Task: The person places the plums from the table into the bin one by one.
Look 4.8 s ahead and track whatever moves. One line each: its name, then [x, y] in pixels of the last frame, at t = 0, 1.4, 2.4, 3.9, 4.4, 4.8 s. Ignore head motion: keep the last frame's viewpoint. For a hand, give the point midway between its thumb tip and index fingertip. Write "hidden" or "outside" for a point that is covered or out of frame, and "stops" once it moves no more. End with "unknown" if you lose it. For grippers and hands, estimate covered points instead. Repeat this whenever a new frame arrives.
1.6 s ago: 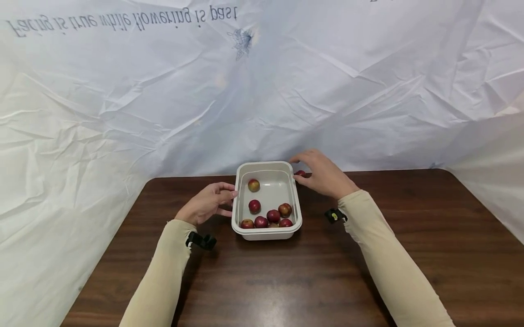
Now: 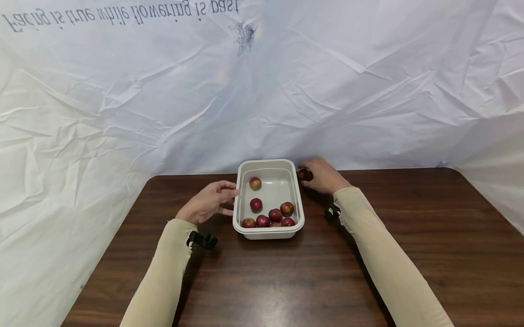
red plum: [304, 174] [306, 173] [308, 170] [289, 183] [280, 189] [273, 195]
right hand: [303, 175] [305, 175] [305, 174] [287, 188] [277, 195] [270, 201]

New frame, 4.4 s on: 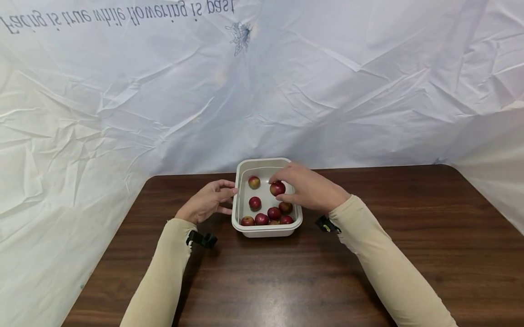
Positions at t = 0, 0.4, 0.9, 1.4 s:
red plum: [278, 188] [271, 194] [263, 202] [258, 207]
right hand: [275, 193] [268, 200] [262, 206] [258, 209]

